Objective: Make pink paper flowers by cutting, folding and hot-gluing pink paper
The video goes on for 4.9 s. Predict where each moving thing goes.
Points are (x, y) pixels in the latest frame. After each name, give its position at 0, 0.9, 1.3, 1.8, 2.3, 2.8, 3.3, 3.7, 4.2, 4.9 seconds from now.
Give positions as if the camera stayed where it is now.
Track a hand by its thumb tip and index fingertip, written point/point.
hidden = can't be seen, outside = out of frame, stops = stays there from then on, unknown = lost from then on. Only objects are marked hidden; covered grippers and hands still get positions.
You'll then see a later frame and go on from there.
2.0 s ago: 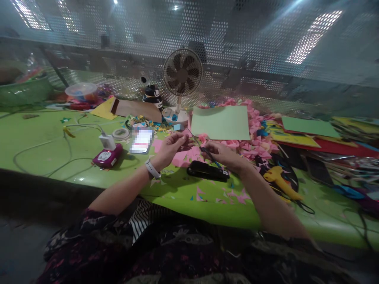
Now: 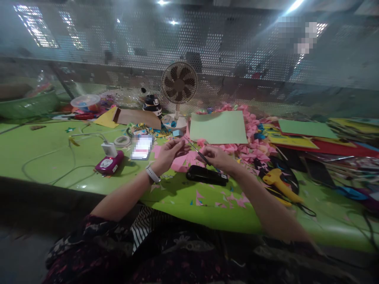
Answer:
dark-handled scissors: (200, 153) (200, 154) (200, 154) (201, 152) (204, 152) (204, 152) (204, 155) (205, 154) (207, 155) hidden
small folded pink paper: (186, 141) (187, 142) (187, 143) (183, 143) (181, 144) (181, 148) (176, 152) (176, 154) (182, 155) (189, 157)
left hand: (185, 141)/(183, 144) (187, 143)/(185, 145) (186, 144)/(185, 146) (183, 142)/(181, 144) (177, 139)/(182, 139) (181, 148)/(183, 144) (175, 158)/(180, 152) (174, 158)/(178, 158) (180, 154)/(183, 153) (190, 157)/(190, 155)
right hand: (195, 159)/(201, 160) (195, 159)/(201, 161) (196, 159)/(202, 161) (198, 157)/(205, 158) (206, 155)/(211, 156) (207, 156)/(212, 157) (207, 159)/(212, 160) (208, 161)/(214, 160) (206, 154)/(208, 153) (191, 157)/(187, 156)

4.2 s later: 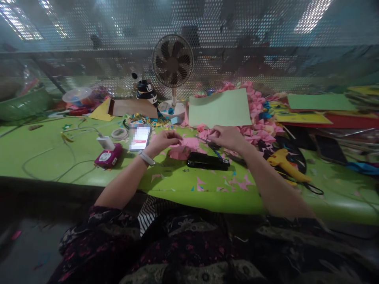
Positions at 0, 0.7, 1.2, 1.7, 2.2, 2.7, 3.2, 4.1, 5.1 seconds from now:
small folded pink paper: (181, 143) (188, 144) (177, 151) (187, 141) (190, 142) (192, 142) (191, 143) (193, 140) (192, 138)
left hand: (179, 143)/(181, 141) (189, 145)/(188, 143) (177, 157)/(172, 154) (187, 141)/(183, 141) (194, 145)/(194, 144) (193, 139)/(193, 138) (193, 148)/(195, 137) (191, 142)/(192, 143) (189, 142)/(190, 142)
right hand: (207, 140)/(208, 139) (190, 145)/(186, 143) (201, 132)/(201, 133) (195, 138)/(195, 137) (192, 145)/(189, 133) (192, 142)/(193, 125) (193, 145)/(191, 133) (193, 139)/(201, 142) (194, 139)/(196, 136)

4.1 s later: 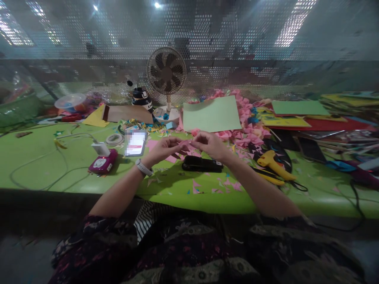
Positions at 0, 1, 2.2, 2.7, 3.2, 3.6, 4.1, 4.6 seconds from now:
small folded pink paper: (188, 144) (187, 142) (186, 142) (185, 144) (184, 146) (180, 153) (182, 163) (183, 164)
left hand: (186, 145)/(187, 146) (184, 145)/(185, 146) (184, 146)/(184, 148) (183, 146)/(181, 147) (181, 147)/(178, 148) (181, 152)/(178, 152) (183, 164)/(181, 163) (184, 165)/(181, 164)
right hand: (188, 143)/(195, 145) (189, 143)/(190, 140) (188, 143)/(188, 142) (188, 146)/(186, 142) (189, 148)/(186, 143) (192, 144)/(190, 140) (189, 147)/(186, 144) (182, 149)/(179, 145)

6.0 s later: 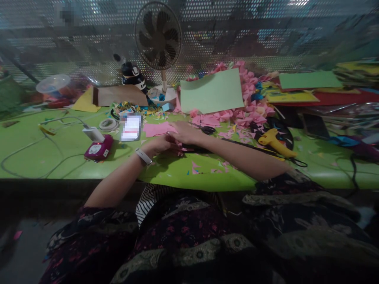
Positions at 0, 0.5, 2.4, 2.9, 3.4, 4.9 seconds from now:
small folded pink paper: (181, 148) (182, 147) hidden hidden (179, 130) (176, 123)
left hand: (183, 149)/(180, 146) (183, 150)/(180, 146) (198, 121)/(192, 124) unknown

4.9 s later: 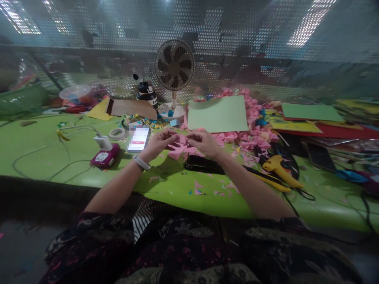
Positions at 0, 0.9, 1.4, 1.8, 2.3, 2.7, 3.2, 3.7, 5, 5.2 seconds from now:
left hand: (179, 137)/(177, 137) (178, 136)/(177, 133) (180, 137)/(178, 134) (180, 137)/(178, 134) (179, 137)/(178, 134) (180, 139)/(180, 135) (183, 146)/(184, 138) (185, 154)/(185, 140) (182, 143)/(183, 133) (182, 143)/(184, 133)
right hand: (186, 142)/(184, 140) (185, 140)/(184, 140) (184, 143)/(183, 142) (186, 141)/(184, 141) (186, 141)/(184, 142) (183, 147)/(180, 144) (186, 149)/(181, 145) (185, 152)/(178, 144) (186, 140)/(185, 132) (188, 141)/(185, 133)

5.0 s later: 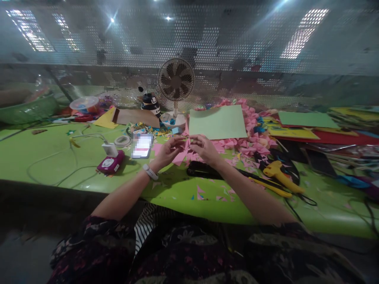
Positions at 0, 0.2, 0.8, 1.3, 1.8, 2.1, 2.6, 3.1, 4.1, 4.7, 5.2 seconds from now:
right hand: (188, 147)/(187, 139) (190, 147)/(187, 140) (190, 150)/(186, 141) (190, 151)/(185, 144) (189, 151)/(186, 140) (188, 150)/(183, 140) (190, 147)/(186, 142) (190, 146)/(187, 146) (189, 144)/(186, 144) (188, 145)/(186, 146) (191, 148)/(187, 149)

